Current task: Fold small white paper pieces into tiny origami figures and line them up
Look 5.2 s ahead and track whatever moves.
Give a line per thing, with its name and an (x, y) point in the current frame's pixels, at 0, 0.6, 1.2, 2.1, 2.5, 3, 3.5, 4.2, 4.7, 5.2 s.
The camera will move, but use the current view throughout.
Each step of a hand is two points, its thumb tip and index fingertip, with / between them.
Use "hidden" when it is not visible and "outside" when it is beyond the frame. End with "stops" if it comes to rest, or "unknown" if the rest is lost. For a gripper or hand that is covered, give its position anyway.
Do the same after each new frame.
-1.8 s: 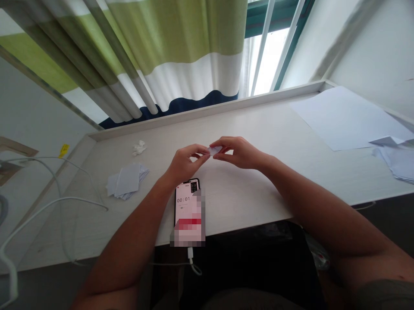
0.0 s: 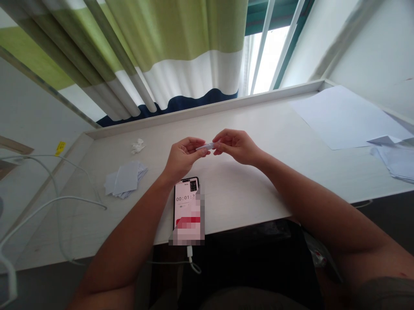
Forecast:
left hand: (212, 151)/(205, 144) (214, 150)/(205, 140) (214, 149)/(210, 151) (213, 150)/(215, 143) (212, 147)/(213, 142) (214, 150)/(214, 148) (216, 153)/(213, 153) (216, 153)/(213, 147) (207, 150)/(208, 151) (204, 149)/(204, 149)
right hand: (212, 147)/(215, 144) (209, 149)/(211, 141) (210, 150)/(213, 144) (208, 142)/(212, 141) (209, 145)/(208, 137) (209, 148)/(207, 148) (210, 152)/(208, 153) (216, 147)/(216, 146) (211, 140)/(217, 145) (214, 146)/(212, 147)

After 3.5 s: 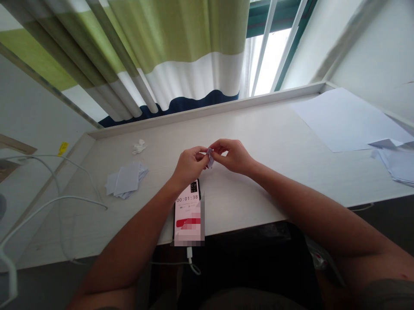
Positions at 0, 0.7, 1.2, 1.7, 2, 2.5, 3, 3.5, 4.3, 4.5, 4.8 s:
tiny white origami boat: (210, 157) (214, 151) (213, 148) (210, 149) (209, 150) (207, 148) (206, 149) (211, 148) (212, 146) (213, 147) (213, 150)
left hand: (216, 155)/(213, 154) (216, 155)/(213, 149) (208, 152)/(208, 152) (204, 150)/(205, 151) (205, 150)/(205, 151) (209, 154)/(207, 148) (212, 153)/(209, 148) (211, 154)/(212, 150) (209, 154)/(213, 152) (210, 156)/(215, 153) (209, 157)/(216, 157)
right hand: (211, 154)/(208, 155) (217, 149)/(216, 147) (212, 142)/(217, 147) (214, 147)/(212, 148) (213, 150)/(213, 151) (210, 151)/(210, 149) (209, 152)/(211, 148) (211, 152)/(210, 148) (215, 144)/(213, 142) (212, 144)/(214, 146) (210, 146)/(214, 148)

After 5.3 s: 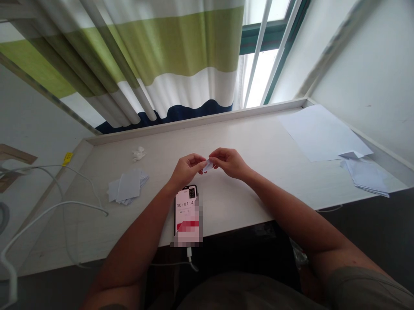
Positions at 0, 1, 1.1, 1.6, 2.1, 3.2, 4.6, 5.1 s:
tiny white origami boat: (208, 165) (209, 166) (209, 165) (208, 164) (254, 148) (288, 125) stops
small white paper sheet: (129, 185) (129, 185) (129, 185) (129, 185) (129, 185) hidden (117, 193) (189, 137)
left hand: (209, 163)/(206, 163) (208, 166)/(203, 166) (209, 166)/(204, 165) (211, 164)/(206, 161) (260, 146)/(251, 145) (274, 128)/(273, 123) (118, 191)/(122, 186) (190, 140)/(191, 140)
right hand: (206, 160)/(209, 160) (209, 167)/(207, 163) (209, 168)/(207, 165) (205, 162)/(207, 161) (260, 145)/(259, 148) (292, 120)/(296, 120) (128, 182)/(131, 182) (199, 135)/(201, 138)

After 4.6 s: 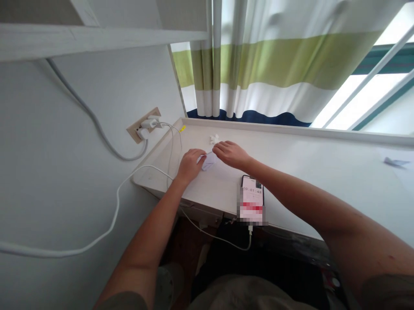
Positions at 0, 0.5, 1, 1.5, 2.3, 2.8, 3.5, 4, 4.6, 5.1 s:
small white paper sheet: (208, 158) (296, 133) (295, 153) (300, 161) (305, 159) (304, 159) (305, 159) (302, 160) stops
left hand: (205, 158)/(208, 155) (295, 136)/(284, 138) (290, 151)/(283, 153) (297, 160)/(290, 156) (301, 158)/(293, 156) (299, 155)/(288, 159) (302, 157)/(290, 161) (298, 157)/(288, 163) (300, 156)/(288, 163) (299, 154)/(286, 163)
right hand: (215, 154)/(214, 155) (306, 134)/(296, 139) (299, 152)/(291, 152) (297, 158)/(292, 154) (306, 154)/(298, 158) (310, 152)/(298, 157) (309, 151)/(298, 157) (308, 150)/(295, 162) (306, 151)/(293, 165) (304, 153)/(289, 169)

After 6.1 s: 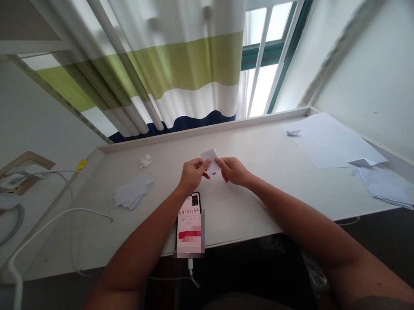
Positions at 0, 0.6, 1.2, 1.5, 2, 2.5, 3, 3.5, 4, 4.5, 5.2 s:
left hand: (215, 159)/(212, 166) (217, 163)/(209, 173) (210, 157)/(207, 166) (210, 157)/(208, 166) (210, 162)/(211, 160) (212, 162)/(208, 157) (214, 161)/(210, 163) (214, 161)/(210, 162) (210, 161)/(209, 159) (215, 162)/(213, 164) (217, 162)/(216, 166)
right hand: (212, 157)/(218, 175) (217, 154)/(221, 167) (213, 163)/(211, 159) (213, 164)/(213, 164) (217, 159)/(215, 160) (214, 162)/(214, 162) (213, 163)/(215, 164) (215, 158)/(216, 162) (212, 156)/(213, 163) (213, 157)/(216, 166) (214, 158)/(217, 168)

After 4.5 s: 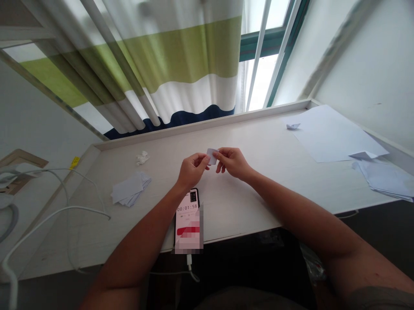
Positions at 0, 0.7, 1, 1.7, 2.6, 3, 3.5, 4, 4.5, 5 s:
small white paper sheet: (212, 157) (211, 154) (212, 156) (209, 158) (196, 154) (194, 153) (193, 153) (197, 153) stops
left hand: (213, 157)/(211, 159) (215, 157)/(214, 161) (214, 158)/(213, 164) (212, 158)/(210, 160) (197, 152)/(193, 156) (194, 152)/(191, 157) (193, 151)/(190, 157) (198, 150)/(195, 154) (198, 151)/(196, 157) (197, 152)/(196, 158)
right hand: (210, 152)/(214, 161) (212, 152)/(215, 163) (208, 156)/(218, 169) (207, 160)/(219, 172) (203, 199)/(196, 178) (199, 201)/(192, 179) (200, 200)/(191, 178) (208, 165)/(208, 158) (202, 200)/(195, 154) (199, 202)/(194, 155)

